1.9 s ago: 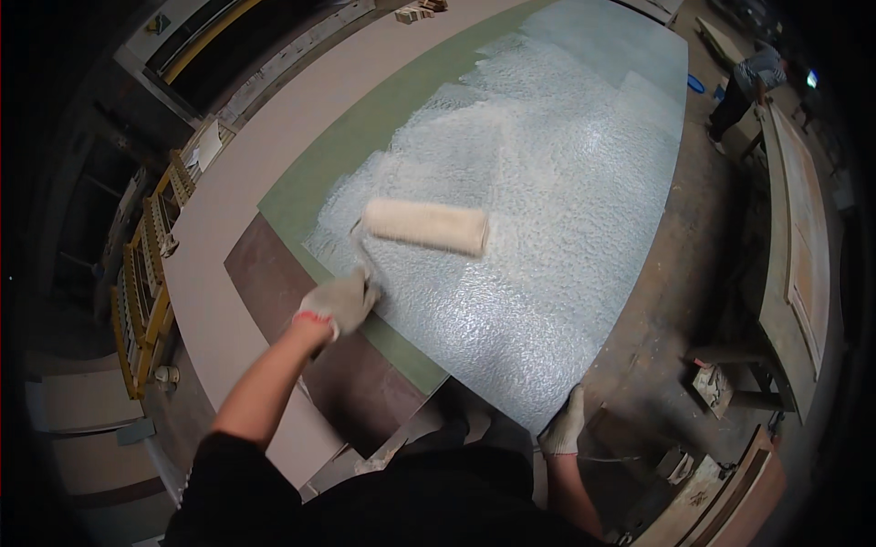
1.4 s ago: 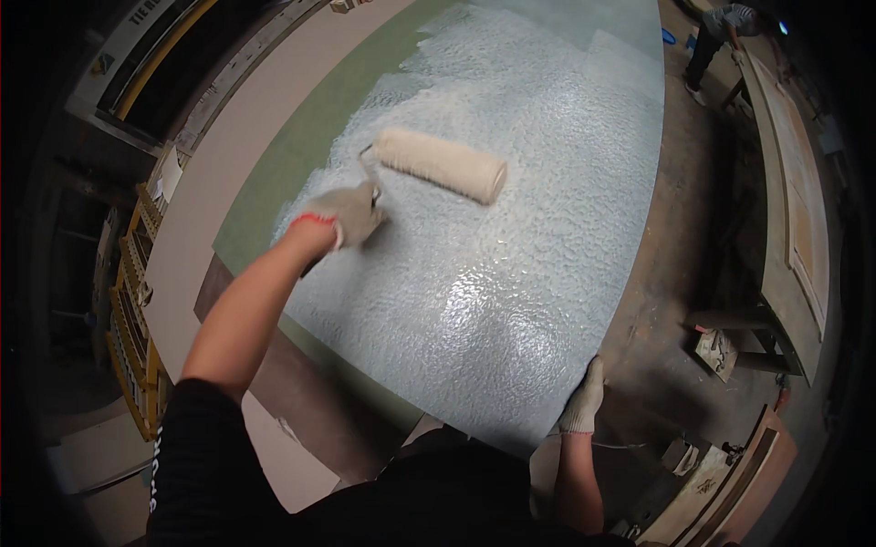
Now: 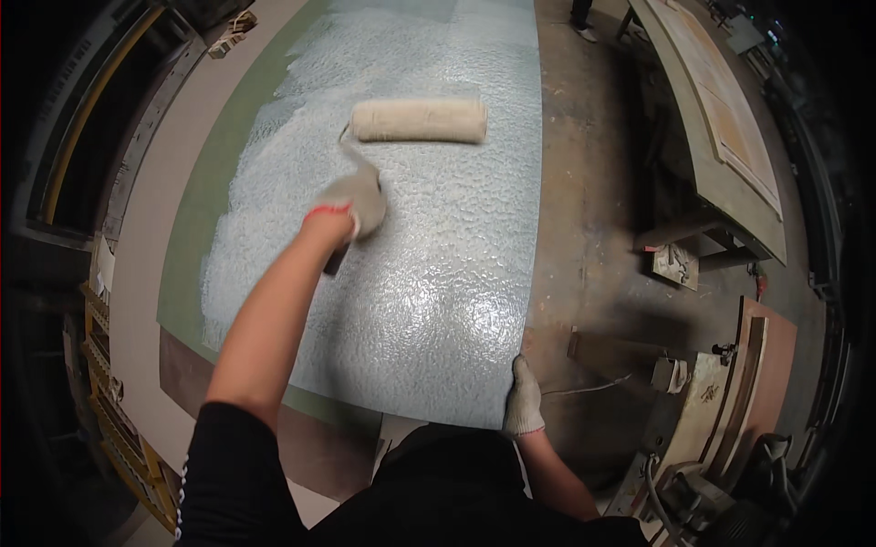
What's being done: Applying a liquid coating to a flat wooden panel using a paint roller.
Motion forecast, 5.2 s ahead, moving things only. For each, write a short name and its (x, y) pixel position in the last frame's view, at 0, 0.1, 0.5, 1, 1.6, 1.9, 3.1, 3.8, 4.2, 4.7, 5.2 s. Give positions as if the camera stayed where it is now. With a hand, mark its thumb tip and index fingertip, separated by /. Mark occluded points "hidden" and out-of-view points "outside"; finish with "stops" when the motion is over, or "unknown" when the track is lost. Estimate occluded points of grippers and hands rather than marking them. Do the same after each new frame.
paint roller with cream sleeve: (418, 122) (413, 184) (418, 236) (493, 122) (476, 247) (524, 73) (221, 319) (232, 312) (235, 281) (237, 231) (211, 302)
left hand: (377, 198)/(361, 181) (369, 275)/(352, 261) (367, 321)/(345, 314) (449, 185)/(426, 166) (431, 340)/(406, 336) (488, 135)/(474, 138) (202, 390)/(191, 381) (218, 389)/(209, 380) (209, 353)/(199, 344) (217, 303)/(211, 293) (194, 372)/(183, 364)
right hand: (517, 357)/(499, 346) (521, 356)/(504, 344) (506, 372)/(491, 365) (505, 364)/(487, 360) (506, 385)/(474, 380) (500, 377)/(467, 376) (537, 354)/(541, 325) (531, 359)/(545, 327) (523, 366)/(541, 334) stops

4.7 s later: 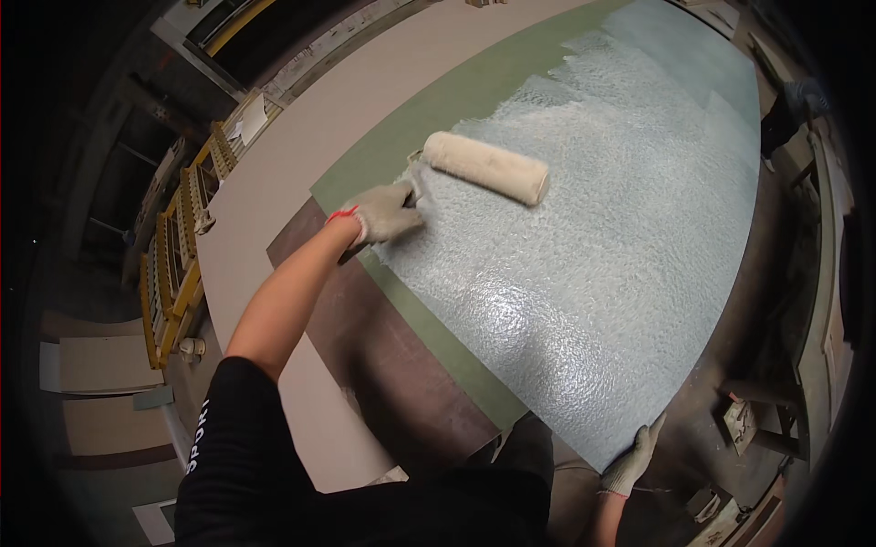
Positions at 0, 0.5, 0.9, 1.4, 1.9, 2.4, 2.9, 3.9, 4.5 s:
paint roller with cream sleeve: (483, 168) (406, 212) (412, 209) (416, 196) (416, 224) (527, 108) (504, 148) (505, 119) (520, 98)
left hand: (422, 218)/(413, 204) (341, 264)/(329, 249) (347, 268)/(335, 256) (346, 239)/(334, 229) (338, 279)/(332, 264) (468, 144)/(457, 130) (440, 200)/(425, 188) (452, 169)/(440, 162) (467, 134)/(453, 125)

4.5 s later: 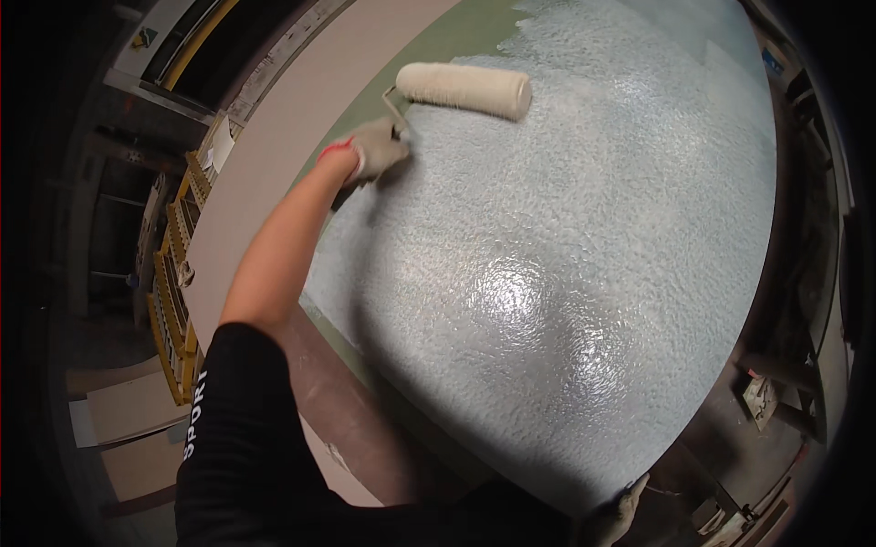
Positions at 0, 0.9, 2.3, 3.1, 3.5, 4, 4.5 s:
paint roller with cream sleeve: (461, 89) (373, 205) (522, 55) (457, 373) (646, 363) (657, 350) (412, 216)
left hand: (402, 152)/(388, 142) (316, 270)/(303, 254) (459, 107)/(449, 100) (408, 455)/(388, 435) (598, 510)/(586, 479) (609, 490)/(598, 472) (564, 493)/(540, 478)
right hand: (629, 495)/(641, 464) (632, 492)/(649, 456) (625, 495)/(633, 461) (624, 484)/(643, 458) (603, 540)/(635, 492) (750, 420)/(744, 382) (538, 248)/(495, 210)

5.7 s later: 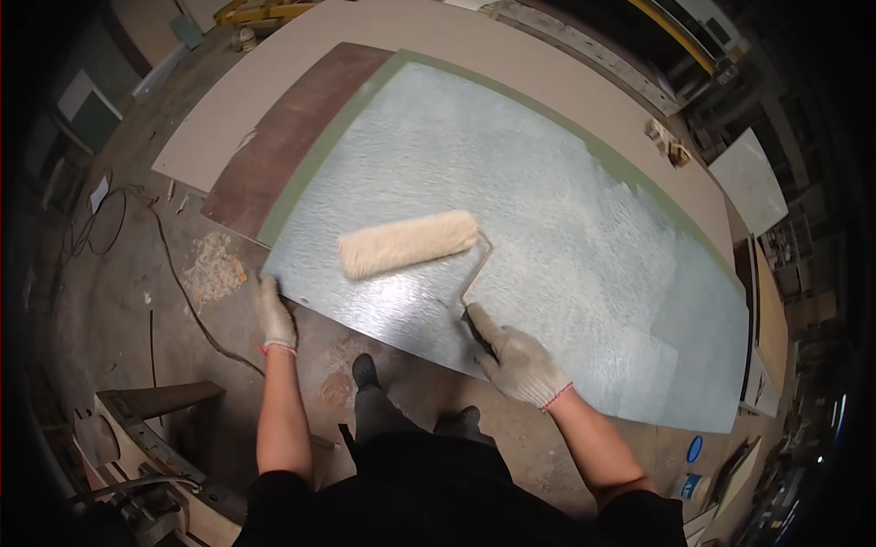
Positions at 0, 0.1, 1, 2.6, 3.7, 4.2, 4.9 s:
paint roller with cream sleeve: (411, 243) (441, 284) (605, 146) (535, 211) (415, 148) (585, 331) (524, 301)
left hand: (269, 277)/(262, 266) (274, 281)/(269, 270) (351, 328)/(348, 318) (394, 347)/(379, 336) (404, 353)/(403, 337) (407, 387)/(416, 368) (450, 484)/(454, 481)
right hand: (486, 352)/(478, 307) (523, 388)/(517, 343) (619, 200)/(615, 185) (600, 277)/(586, 246) (479, 202)/(455, 173) (654, 364)/(640, 340) (608, 330)/(590, 303)

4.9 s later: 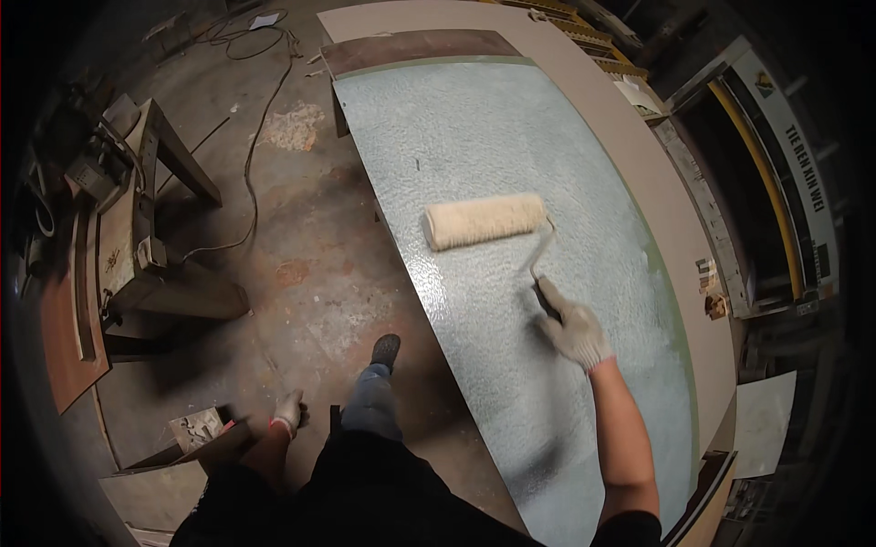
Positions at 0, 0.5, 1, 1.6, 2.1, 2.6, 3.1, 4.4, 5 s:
paint roller with cream sleeve: (487, 220) (456, 144) (478, 241) (386, 91) (525, 411) (628, 388) (667, 274) (671, 336) (649, 363)
left hand: (300, 389)/(305, 395) (309, 364)/(314, 365) (295, 425)/(299, 428) (269, 397)/(272, 396) (318, 386)/(321, 384) (426, 376)/(441, 378) (436, 367)/(452, 363) (447, 386)/(455, 368) (466, 434)/(474, 414)
right hand: (546, 321)/(546, 282) (505, 231)/(503, 197) (547, 333)/(547, 299) (447, 150)/(443, 127) (571, 506)/(581, 472) (603, 468)/(623, 446) (652, 343)/(661, 325) (657, 406)/(666, 383) (648, 438)/(657, 413)

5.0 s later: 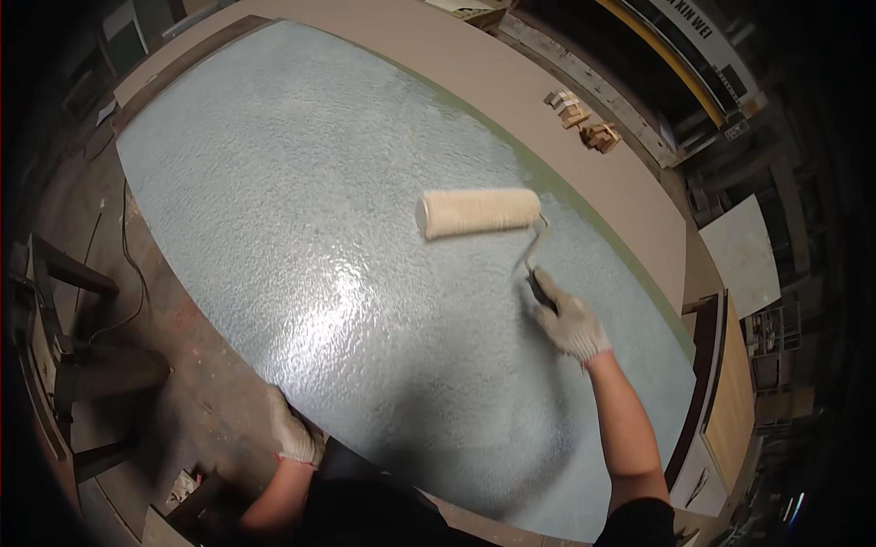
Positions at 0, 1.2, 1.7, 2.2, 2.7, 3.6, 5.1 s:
paint roller with cream sleeve: (480, 212) (429, 79) (361, 166) (403, 72) (288, 159) (320, 80) (231, 190)
left hand: (272, 385)/(289, 363) (308, 422)/(310, 426) (176, 279)/(199, 273) (176, 275)/(194, 276) (187, 268)/(202, 292) (172, 266)/(178, 277) (168, 255)/(203, 230)
right hand: (541, 310)/(543, 272) (439, 143)/(443, 125) (356, 301)/(379, 250) (391, 138)/(409, 120) (237, 285)/(268, 245) (273, 168)/(310, 141) (202, 298)/(212, 274)

